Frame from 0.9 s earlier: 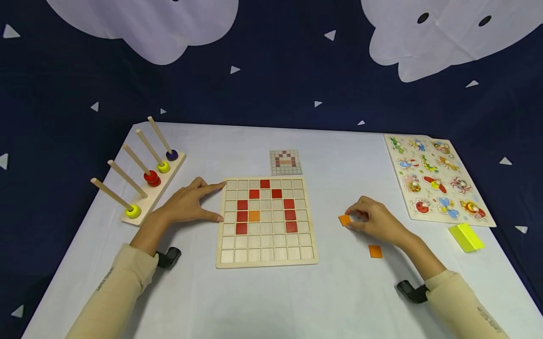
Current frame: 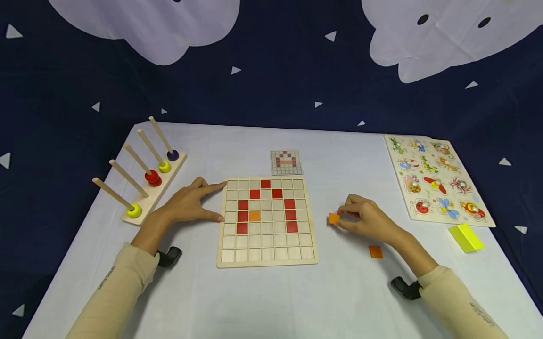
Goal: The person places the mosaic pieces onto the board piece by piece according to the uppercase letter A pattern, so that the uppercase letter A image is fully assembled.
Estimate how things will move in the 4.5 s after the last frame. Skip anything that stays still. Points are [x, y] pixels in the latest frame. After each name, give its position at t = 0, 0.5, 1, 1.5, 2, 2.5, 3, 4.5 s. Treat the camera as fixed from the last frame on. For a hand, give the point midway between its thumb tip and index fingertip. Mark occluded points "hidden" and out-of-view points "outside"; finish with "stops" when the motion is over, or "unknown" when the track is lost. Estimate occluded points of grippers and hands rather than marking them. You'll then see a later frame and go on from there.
orange square mosaic tile: [333, 218] [311, 216] [290, 215] [274, 215] [269, 215] stops
orange square mosaic tile: [376, 251] [376, 251] [376, 251] [376, 251] [376, 251] [376, 251] [376, 251] [362, 246]
right hand: [338, 222] [315, 220] [293, 218] [277, 217] [271, 218] [270, 218] [320, 216] [362, 249]

